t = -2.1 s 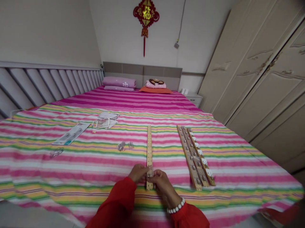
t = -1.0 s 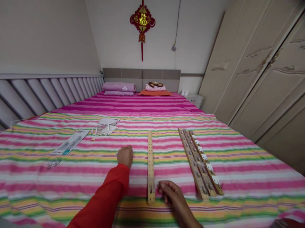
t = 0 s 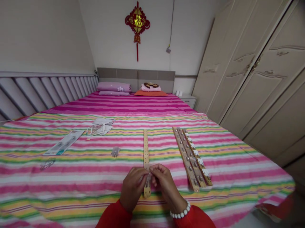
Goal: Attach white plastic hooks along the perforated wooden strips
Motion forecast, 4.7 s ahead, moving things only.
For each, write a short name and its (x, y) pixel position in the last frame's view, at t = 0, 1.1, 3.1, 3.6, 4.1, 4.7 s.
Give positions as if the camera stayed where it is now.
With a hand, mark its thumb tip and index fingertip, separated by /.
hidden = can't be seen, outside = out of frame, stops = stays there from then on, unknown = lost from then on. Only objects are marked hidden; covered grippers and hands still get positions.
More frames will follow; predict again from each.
left hand: (146, 175)/(149, 174) (142, 169)/(144, 167) (143, 169)/(141, 167) (147, 169)/(142, 167) (146, 170)/(143, 166) (141, 165)/(137, 165)
right hand: (151, 166)/(152, 171) (149, 160)/(150, 164) (143, 161)/(149, 161) unknown

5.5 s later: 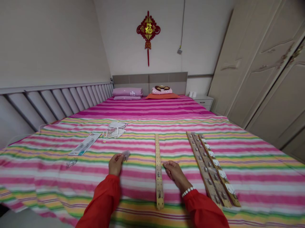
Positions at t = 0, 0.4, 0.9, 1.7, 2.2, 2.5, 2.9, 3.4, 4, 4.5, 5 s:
clear adhesive hook: (125, 155) (126, 156) (152, 158) (158, 158) stops
left hand: (124, 154)/(123, 155) (126, 153)/(124, 154) (152, 154)/(150, 155) (159, 155)/(155, 156) (157, 155)/(155, 157) (157, 155)/(155, 157) (158, 157)/(155, 156) (159, 162)/(154, 157) (161, 162)/(154, 158) (158, 163)/(154, 158) (153, 161)/(152, 159)
right hand: (163, 162)/(166, 166) (164, 162)/(166, 166) (165, 159)/(165, 162) (160, 156)/(162, 159) (160, 156)/(162, 159) (160, 155)/(162, 159) (160, 155)/(162, 158) (158, 155)/(163, 158) (154, 155)/(161, 157) (157, 154)/(163, 157) (162, 153)/(165, 159)

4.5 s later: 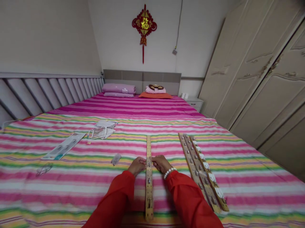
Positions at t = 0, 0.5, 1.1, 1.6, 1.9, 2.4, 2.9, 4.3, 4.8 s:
clear adhesive hook: hidden hidden hidden (139, 166) (139, 166) (139, 166) (139, 166) (138, 169) (147, 153)
clear adhesive hook: hidden hidden (116, 159) (129, 157) (136, 155) (139, 154) (127, 158) stops
left hand: (149, 167)/(145, 162) (144, 165)/(142, 163) (117, 163)/(115, 165) (129, 159)/(127, 159) (138, 156)/(136, 158) (140, 154)/(137, 157) (127, 158)/(124, 161) (136, 165)/(137, 166) (146, 151)/(145, 152)
right hand: (148, 157)/(155, 160) (154, 156)/(156, 163) (153, 158)/(155, 161) (153, 157)/(155, 161) (154, 156)/(153, 159) (154, 156)/(153, 157) (153, 157)/(152, 158) (146, 165)/(140, 167) (150, 153)/(149, 154)

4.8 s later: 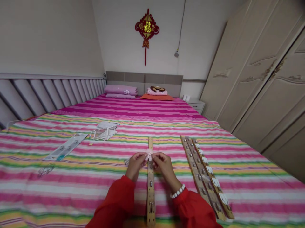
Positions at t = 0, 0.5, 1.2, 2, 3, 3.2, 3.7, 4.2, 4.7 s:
left hand: (149, 154)/(147, 155) (151, 152)/(150, 152) (151, 155)/(150, 154) (151, 157)/(147, 155) (151, 159)/(147, 156) (151, 159)/(148, 156) (150, 157)/(148, 158) (151, 164)/(146, 160) (150, 164)/(146, 160)
right hand: (152, 155)/(152, 156) (153, 152)/(154, 153) (154, 154)/(154, 155) (152, 151)/(155, 155) (149, 151)/(155, 153) (151, 151)/(156, 154) (155, 154)/(157, 159) (153, 163)/(155, 166) (152, 162)/(155, 165)

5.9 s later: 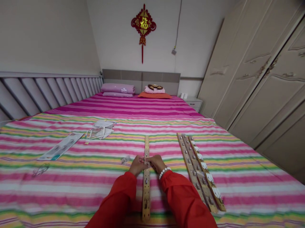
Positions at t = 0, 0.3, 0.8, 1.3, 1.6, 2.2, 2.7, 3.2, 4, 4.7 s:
clear adhesive hook: (127, 158) (127, 158) (127, 158) (126, 159) (126, 161) (127, 161) (129, 161) (137, 154) (147, 155) (148, 145)
clear adhesive hook: (123, 161) (123, 161) (123, 161) (122, 162) (122, 164) (121, 163) (121, 163) (118, 165) (122, 162) hidden
left hand: (150, 166)/(143, 159) (146, 167)/(142, 160) (143, 164)/(140, 163) (124, 161)/(122, 163) (122, 162)/(121, 163) (122, 162)/(121, 163) (121, 163)/(120, 164) (118, 166)/(119, 162) (142, 157)/(141, 153) (146, 144)/(144, 145)
right hand: (144, 158)/(150, 160) (146, 159)/(152, 160) (151, 154)/(154, 161) (151, 156)/(156, 161) (153, 155)/(156, 160) (131, 156)/(131, 160) (134, 159)/(133, 160) (142, 156)/(142, 157) (153, 156)/(152, 155) (151, 143)/(152, 146)

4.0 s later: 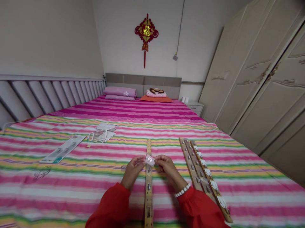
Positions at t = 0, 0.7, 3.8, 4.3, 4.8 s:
clear adhesive hook: (150, 160) (150, 150) hidden (149, 153) (149, 153)
left hand: (145, 162)/(144, 157) (149, 148)/(146, 150) unknown
right hand: (156, 161)/(155, 160) (154, 148)/(154, 150) unknown

